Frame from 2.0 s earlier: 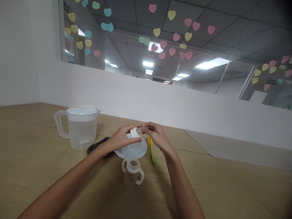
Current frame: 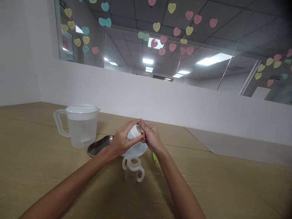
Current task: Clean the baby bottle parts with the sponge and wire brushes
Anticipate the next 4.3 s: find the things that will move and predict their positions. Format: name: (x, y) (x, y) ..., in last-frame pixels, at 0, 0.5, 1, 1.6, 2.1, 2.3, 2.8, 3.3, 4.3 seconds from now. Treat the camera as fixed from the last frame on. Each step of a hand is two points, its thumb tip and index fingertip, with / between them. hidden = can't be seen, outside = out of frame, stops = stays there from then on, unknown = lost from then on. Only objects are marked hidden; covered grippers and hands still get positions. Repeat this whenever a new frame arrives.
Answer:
white bottle collar ring: (135, 132) (133, 134) (131, 136) (130, 139) (132, 129) (134, 129) (128, 133) (126, 133) (125, 133)
clear silicone nipple: (139, 128) (138, 129) (135, 131) (135, 134) (133, 133) (132, 133) (131, 133) (128, 133) (128, 133)
left hand: (142, 136)/(142, 122) (140, 135)/(139, 123) (138, 136)/(137, 126) (139, 140)/(136, 127) (139, 130)/(135, 112) (137, 126)/(139, 118) (126, 123)/(131, 129) (125, 122)/(128, 128) unknown
right hand: (141, 121)/(146, 134) (139, 121)/(145, 134) (136, 121)/(142, 135) (137, 122)/(141, 138) (136, 124)/(143, 135) (137, 122)/(140, 136) (131, 126)/(130, 138) (132, 126)/(126, 134) (133, 126)/(124, 130)

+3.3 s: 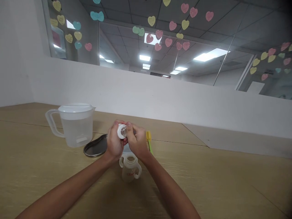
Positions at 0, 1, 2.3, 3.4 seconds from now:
white bottle collar ring: (122, 131) (121, 132) (127, 136) (127, 146)
clear silicone nipple: (125, 131) (124, 131) (132, 136) (132, 145)
right hand: (128, 124)/(122, 132) (129, 124)/(120, 128) (132, 135)/(136, 136) (135, 147)/(132, 145)

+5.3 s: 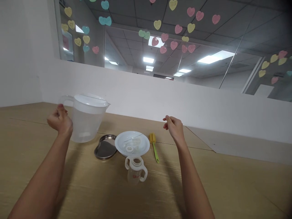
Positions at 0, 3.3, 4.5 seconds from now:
clear plastic pitcher with white lid: (88, 119) (107, 124) (116, 143)
left hand: (61, 106)/(68, 113) (90, 95)/(89, 109) (120, 115)/(109, 121)
right hand: (167, 116)/(163, 122) (161, 146)/(164, 146) (161, 146)/(164, 147)

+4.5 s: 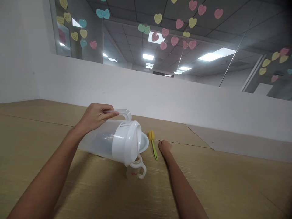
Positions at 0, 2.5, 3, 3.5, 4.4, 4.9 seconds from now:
clear plastic pitcher with white lid: (114, 141) (72, 124) (76, 123) stops
yellow sponge brush with green handle: (153, 145) (153, 145) (153, 145) (153, 144) (161, 126) (160, 127)
left hand: (118, 112)/(107, 119) (42, 119)/(52, 124) unknown
right hand: (160, 144)/(162, 145) (159, 144)/(162, 145) (157, 139)/(160, 141) (150, 147)/(154, 149) (159, 128)/(161, 130) (158, 129)/(160, 131)

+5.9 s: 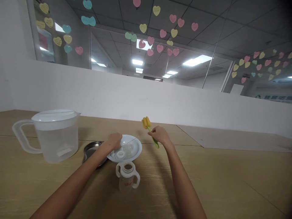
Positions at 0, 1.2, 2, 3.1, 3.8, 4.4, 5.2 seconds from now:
yellow sponge brush with green handle: (151, 132) (132, 134) (137, 133) (135, 146) (134, 146) (134, 147) (141, 140)
weighted bottle straw with round disc: hidden (118, 129) (121, 128) (123, 131) (125, 131) (126, 133) (94, 144)
left hand: (118, 145)/(119, 144) (122, 127)/(122, 132) (124, 127)/(122, 128) (125, 130)/(125, 133) (126, 130)/(126, 131) (128, 132)/(125, 132) (102, 138)/(95, 138)
right hand: (149, 133)/(152, 136) (133, 137)/(136, 143) (137, 136)/(140, 143) (134, 149)/(141, 154) (134, 148)/(140, 151) (133, 149)/(139, 153) (141, 143)/(148, 145)

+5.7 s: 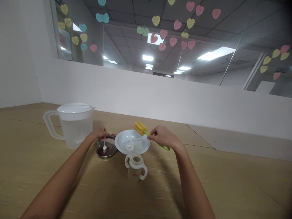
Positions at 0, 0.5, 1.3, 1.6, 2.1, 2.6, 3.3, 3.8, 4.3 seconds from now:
yellow sponge brush with green handle: (150, 135) (150, 135) (154, 134) (154, 133) (154, 133) (148, 125) (145, 133) (140, 124) (142, 133)
clear plastic bottle cap: (136, 142) (136, 142) (136, 142) (136, 142) (136, 140) (124, 122) (125, 122) (126, 122) (131, 131)
left hand: (113, 137)/(105, 137) (111, 136)/(107, 137) (132, 141)/(132, 140) (134, 143)/(134, 141) (135, 142)/(138, 136) (124, 121)/(126, 110) (132, 134)/(146, 123) (122, 112)/(125, 117) (128, 125)/(130, 126)
right hand: (149, 137)/(157, 141) (150, 137)/(158, 139) (153, 135)/(159, 140) (152, 136)/(156, 140) (152, 135)/(155, 139) (151, 129)/(149, 135) (146, 134)/(147, 139) (145, 125)/(141, 123) (145, 134)/(145, 140)

